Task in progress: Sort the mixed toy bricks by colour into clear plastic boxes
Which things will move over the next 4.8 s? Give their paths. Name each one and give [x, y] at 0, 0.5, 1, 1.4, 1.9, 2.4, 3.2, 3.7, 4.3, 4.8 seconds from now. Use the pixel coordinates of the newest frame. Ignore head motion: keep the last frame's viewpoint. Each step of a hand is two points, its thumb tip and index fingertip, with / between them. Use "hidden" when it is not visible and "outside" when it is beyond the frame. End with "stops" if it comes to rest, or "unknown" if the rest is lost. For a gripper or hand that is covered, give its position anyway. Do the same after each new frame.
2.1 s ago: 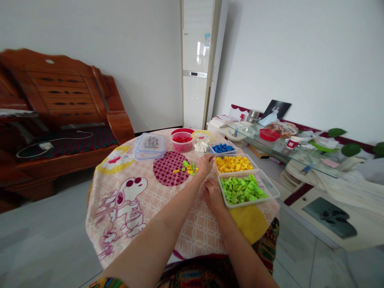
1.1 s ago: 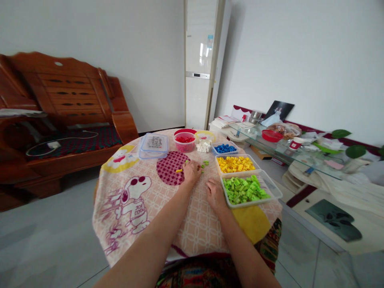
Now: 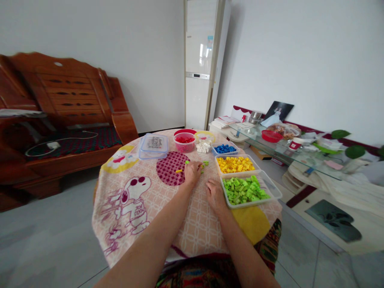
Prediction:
left hand: [200, 167]/[203, 165] [214, 164]/[217, 161] [224, 166]/[228, 164] [194, 163]/[198, 159] [192, 167]/[191, 167] [191, 165]/[191, 166] [217, 163]/[223, 157] [189, 165]/[192, 164] [195, 170]/[196, 169] [222, 165]/[226, 162]

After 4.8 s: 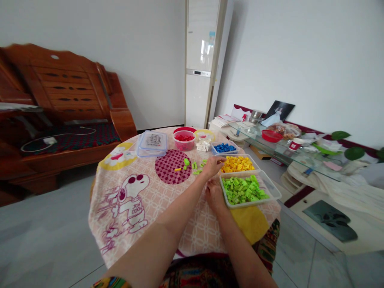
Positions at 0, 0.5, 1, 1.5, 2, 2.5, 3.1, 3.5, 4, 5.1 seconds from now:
clear plastic box of green bricks: [249, 189] [249, 189] [249, 189] [249, 189] [249, 188] [244, 190] [223, 191] [219, 190] stops
long yellow toy brick: [178, 170] [178, 169] [179, 168] [204, 166] hidden hidden hidden hidden hidden hidden
left hand: [221, 164]/[225, 162] [185, 161]/[188, 157] [180, 169]/[180, 168] [202, 167]/[205, 165] [223, 177]/[224, 170] [217, 176]/[218, 167] [198, 174]/[203, 167] [196, 168]/[197, 168] [198, 173]/[200, 171] [188, 166]/[189, 158]
right hand: [208, 188]/[202, 185] [207, 188]/[201, 184] [207, 188]/[202, 184] [207, 188]/[201, 185] [207, 187]/[201, 177] [203, 202]/[195, 200] [248, 176]/[245, 179] [242, 175]/[240, 180] [243, 174]/[242, 182] [243, 174]/[242, 182]

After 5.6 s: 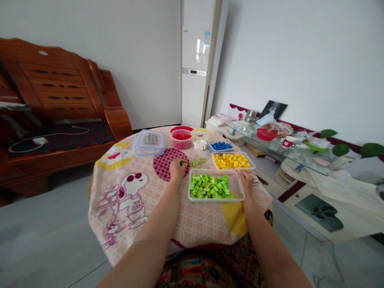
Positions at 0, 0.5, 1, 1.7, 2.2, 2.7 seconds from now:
left hand: [185, 164]/[185, 163] [189, 160]/[188, 159] [190, 160]/[190, 162] [191, 163]/[191, 161] [193, 163]/[196, 160] [192, 168]/[196, 164]

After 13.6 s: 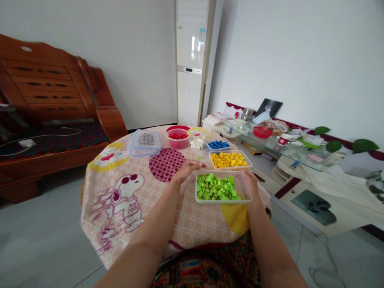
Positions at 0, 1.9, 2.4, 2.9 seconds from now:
right hand: [241, 170]/[238, 172] [245, 164]/[243, 168] [254, 169]/[241, 168] [246, 167]/[244, 170]

